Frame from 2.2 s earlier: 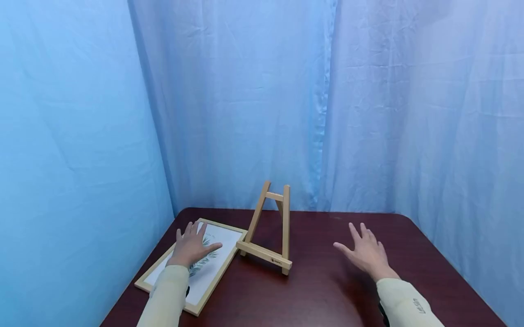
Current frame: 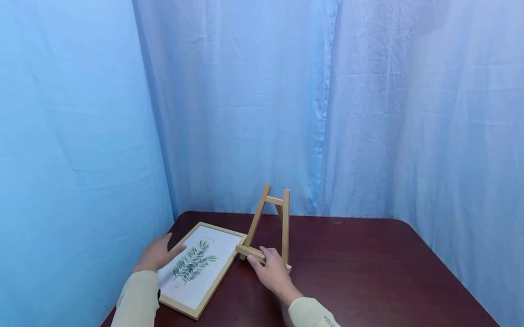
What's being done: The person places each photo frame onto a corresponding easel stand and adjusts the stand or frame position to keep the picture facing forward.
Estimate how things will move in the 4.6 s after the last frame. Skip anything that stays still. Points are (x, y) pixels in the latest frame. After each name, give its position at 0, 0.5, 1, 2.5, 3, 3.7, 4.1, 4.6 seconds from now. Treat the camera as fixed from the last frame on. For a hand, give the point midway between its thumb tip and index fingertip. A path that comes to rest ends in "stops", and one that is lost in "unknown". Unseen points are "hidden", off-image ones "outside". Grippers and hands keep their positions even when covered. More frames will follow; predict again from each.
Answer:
left hand: (183, 239) (177, 246) (171, 254) (165, 272) stops
right hand: (259, 250) (238, 263) (233, 271) (231, 277) (229, 285) (229, 277) (229, 275) (228, 271)

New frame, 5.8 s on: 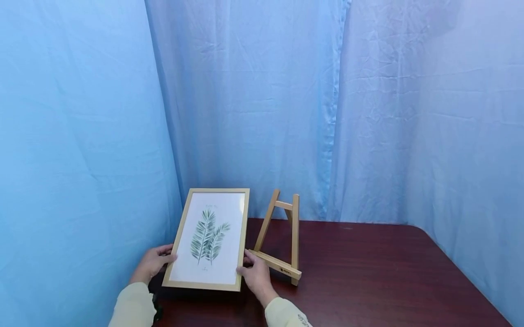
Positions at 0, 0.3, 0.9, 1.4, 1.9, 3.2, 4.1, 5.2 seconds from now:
wooden photo frame with leaf print: (210, 237) (210, 233) (210, 226) (212, 223) (213, 218) (227, 202) (241, 193) (261, 196)
left hand: (181, 249) (182, 245) (182, 240) (183, 237) (185, 232) (199, 217) (212, 208) (229, 207)
right hand: (245, 257) (247, 254) (247, 247) (249, 245) (252, 241) (266, 228) (280, 220) (298, 225)

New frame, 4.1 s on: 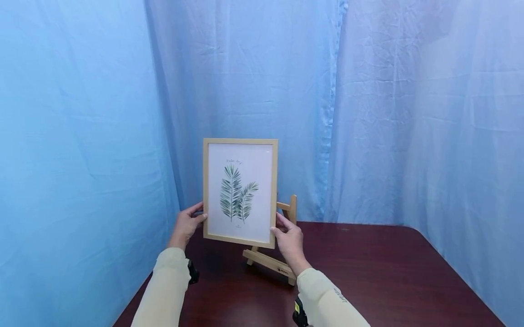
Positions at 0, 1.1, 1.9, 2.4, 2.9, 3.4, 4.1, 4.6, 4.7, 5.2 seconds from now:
wooden photo frame with leaf print: (240, 193) (260, 196) (260, 196) (263, 200) (266, 205) (269, 208) stops
small wooden easel stand: (276, 242) (276, 242) (276, 242) (276, 242) (276, 242) (276, 242) (276, 242) (276, 242) (276, 242) (266, 230)
left hand: (211, 207) (228, 206) (229, 207) (232, 210) (235, 213) (238, 216) stops
right hand: (278, 219) (296, 224) (296, 225) (298, 229) (300, 234) (301, 237) stops

